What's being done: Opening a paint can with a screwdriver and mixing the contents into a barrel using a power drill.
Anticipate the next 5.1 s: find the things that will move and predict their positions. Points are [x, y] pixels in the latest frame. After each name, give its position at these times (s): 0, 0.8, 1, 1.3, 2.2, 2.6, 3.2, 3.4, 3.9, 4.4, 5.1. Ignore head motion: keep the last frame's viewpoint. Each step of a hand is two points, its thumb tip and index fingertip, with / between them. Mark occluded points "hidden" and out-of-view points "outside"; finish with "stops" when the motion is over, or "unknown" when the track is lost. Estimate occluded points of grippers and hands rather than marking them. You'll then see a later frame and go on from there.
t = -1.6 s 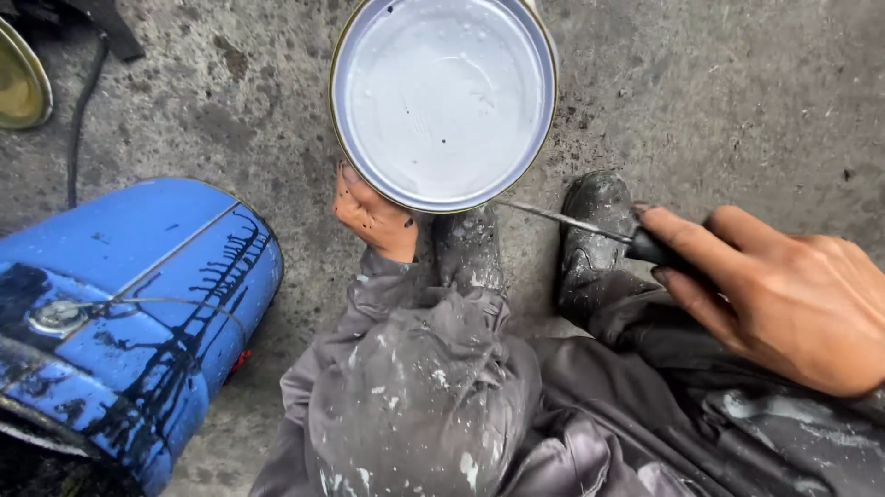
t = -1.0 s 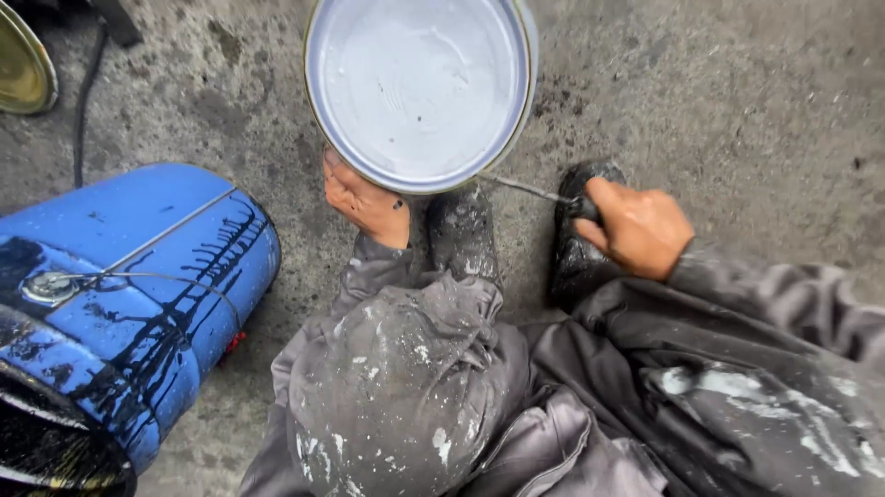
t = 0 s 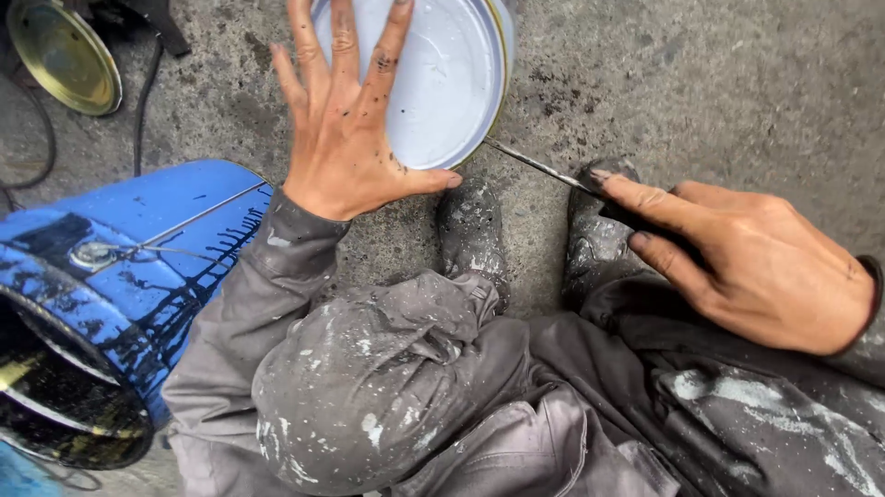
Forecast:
blue paint can with white lid: [419, 69] [406, 63] [407, 64] [396, 51] [409, 37] [409, 48] [413, 36] [411, 29] [380, 56] [358, 40] [361, 45]
black-handled screwdriver: [602, 197] [552, 178] [535, 180] [526, 155] [606, 76] [573, 88] [552, 75] [616, 42] outside [578, 36] [573, 14]
left hand: [447, 189]/[395, 18] [460, 164]/[423, 18] [464, 165]/[426, 17] [474, 146]/outside [477, 126]/outside [489, 105]/outside [492, 96]/outside [486, 86]/outside outside outside outside
right hand: [639, 250]/[615, 177] [582, 218]/[564, 176] [555, 214]/[543, 179] [547, 185]/[536, 152] [646, 126]/[608, 63] [619, 110]/[578, 70] [582, 106]/[546, 63] [643, 78]/[600, 28] outside [606, 56]/[615, 36] [592, 36]/[591, 11]

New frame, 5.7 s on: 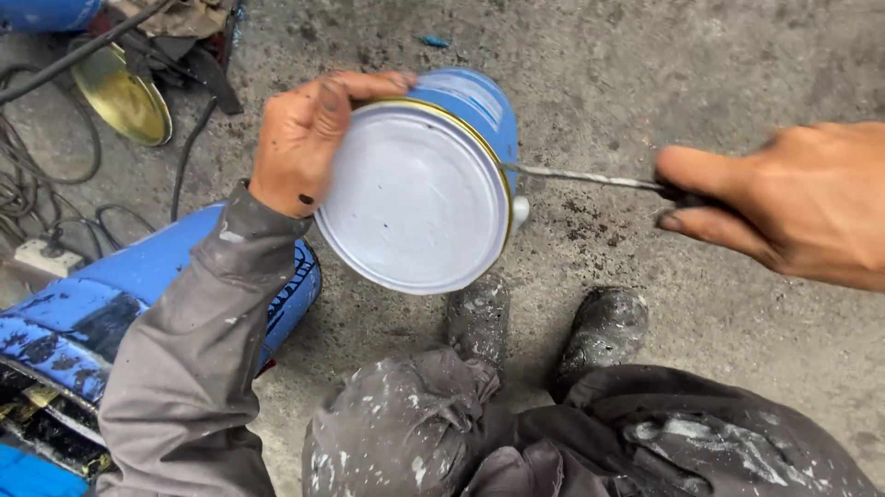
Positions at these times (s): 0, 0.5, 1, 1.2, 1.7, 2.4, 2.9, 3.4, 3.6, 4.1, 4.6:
blue paint can with white lid: [419, 181] [434, 156] [499, 204] [528, 234] [534, 378] stops
black-handled screwdriver: [653, 186] [644, 241] [606, 291] [614, 293] [603, 274] [602, 285] [630, 285] [581, 289] [583, 270] [559, 253] [564, 273]
left hand: [342, 94]/[393, 93] [424, 131]/[436, 118] [495, 171]/[496, 154] [510, 174]/[509, 150] [640, 313]/[674, 275] [624, 296]/[624, 290] [645, 288]/[661, 284] [620, 273]/[613, 278] [614, 275]/[612, 278] [582, 259]/[581, 259] [591, 289]/[597, 268]
right hand: [685, 230]/[696, 198] [670, 279]/[685, 248] [625, 303]/[631, 274] [617, 322]/[627, 280] [640, 308]/[652, 280] [672, 305]/[658, 282] [872, 341]/[873, 301] [805, 310]/[802, 239] [713, 307]/[686, 256] [611, 281]/[619, 264] [602, 304]/[625, 271]

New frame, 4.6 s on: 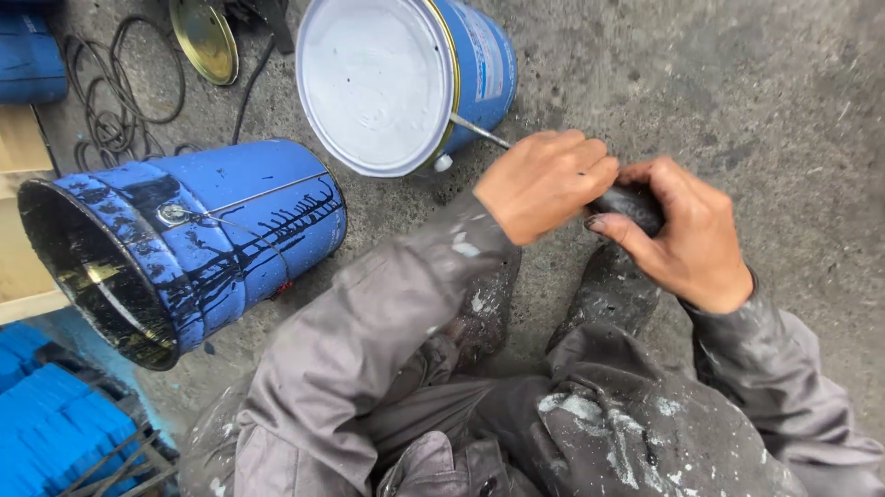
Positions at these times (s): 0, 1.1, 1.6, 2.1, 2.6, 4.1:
blue paint can with white lid: [404, 80] [424, 72] [421, 65] [414, 64] [424, 52] [430, 29]
black-handled screwdriver: [567, 174] [641, 183] [593, 159] [575, 162] [549, 155] [614, 104]
left hand: [594, 194]/[600, 165] [431, 156]/outside [432, 153]/outside [428, 154]/outside [436, 147]/outside [450, 164]/outside
right hand: [604, 209]/[632, 175] [675, 238]/[664, 170] [628, 218]/[606, 141] [602, 192]/[590, 146] [571, 193]/[567, 153] [641, 130]/[618, 83]

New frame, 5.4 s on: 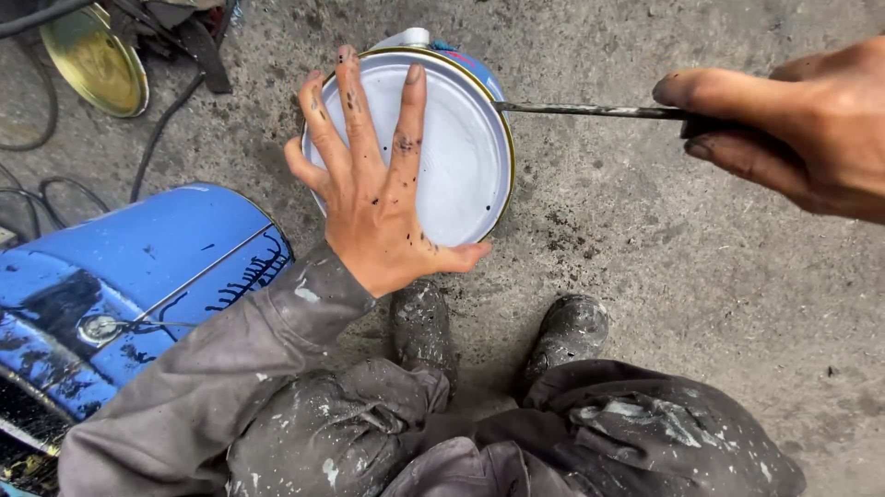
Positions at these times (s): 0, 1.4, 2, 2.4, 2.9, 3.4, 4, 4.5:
blue paint can with white lid: [412, 144] [435, 133] [515, 240] [541, 246] [511, 279] [570, 275] [601, 303] [640, 352]
black-handled screwdriver: [675, 113] [583, 404] [580, 472] [557, 466] [534, 436] [645, 468] [650, 484] [681, 489]
left hand: [483, 254]/[418, 82] [309, 102]/[315, 79] [509, 318]/[531, 298] [567, 337]/[596, 307] [451, 321]/[428, 264] [546, 347]/[512, 328] [569, 379]/[567, 374] [552, 389]/[706, 362]
right hand: [695, 152]/[662, 99] [600, 456]/[605, 392] outside/[601, 467] outside/[571, 457] [537, 481]/[551, 442] outside outside outside/[693, 466]

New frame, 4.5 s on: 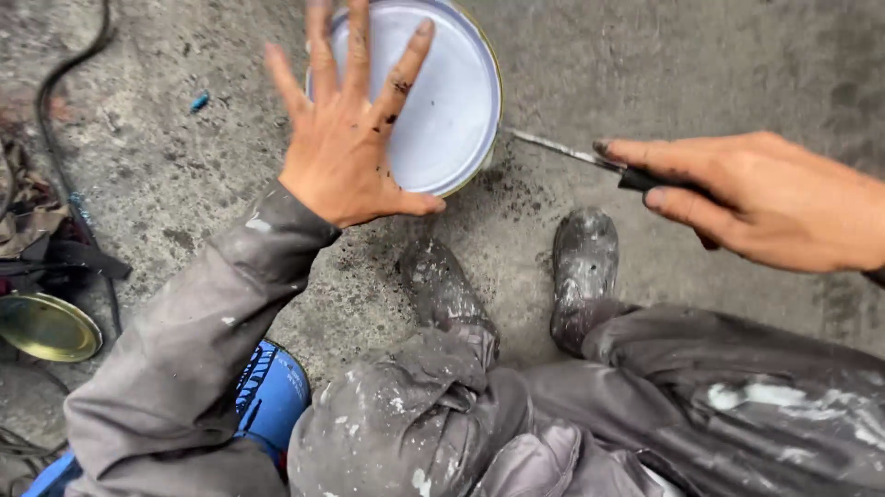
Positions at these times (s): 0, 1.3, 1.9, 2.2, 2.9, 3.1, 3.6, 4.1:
blue paint can with white lid: [412, 91] [404, 86] [407, 42] [431, 55] [413, 94] [409, 89] [413, 80] [416, 54]
black-handled screwdriver: [618, 170] [590, 127] [561, 124] [558, 134] [597, 135] [589, 148] [591, 167] [578, 118]
left hand: [433, 203]/[431, 35] [458, 192]/[433, 36] [483, 138]/[443, 14] [489, 166]/[449, 32] [459, 177]/[441, 35] [459, 177]/[452, 24] [473, 171]/[455, 38] [469, 155]/[422, 9]
right hand: [652, 204]/[613, 145] [638, 164]/[602, 125] [598, 146]/[571, 119] [592, 161]/[573, 132] [658, 175]/[603, 129] [662, 188]/[611, 149] [642, 219]/[600, 169] [610, 146]/[585, 110]

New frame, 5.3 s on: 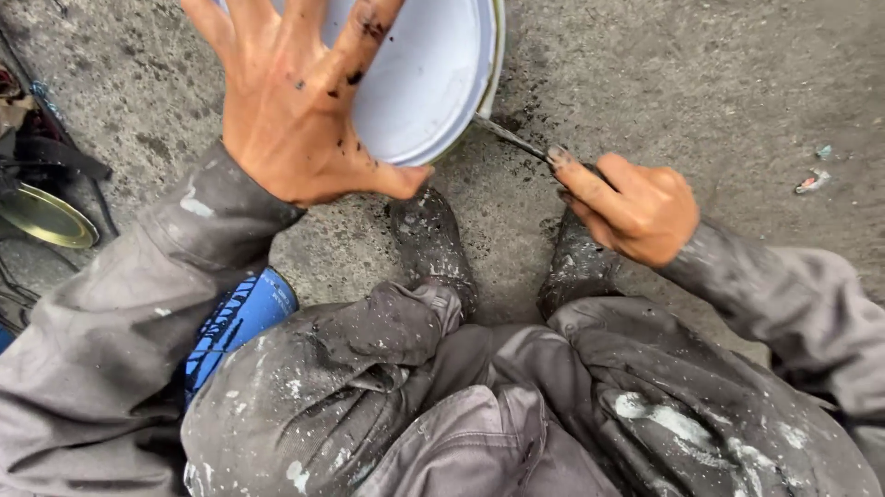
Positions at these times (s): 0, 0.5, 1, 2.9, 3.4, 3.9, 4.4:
blue paint can with white lid: [387, 62] [387, 78] [387, 92] hidden outside outside outside
black-handled screwdriver: [550, 160] [547, 195] [537, 204] [529, 190] [513, 119] [598, 148] [596, 150]
right hand: [574, 201]/[558, 164] [586, 253]/[562, 200] [589, 271]/[551, 195] [534, 231]/[532, 183] [538, 160]/[543, 111] [593, 192]/[614, 142] [589, 198]/[610, 151]

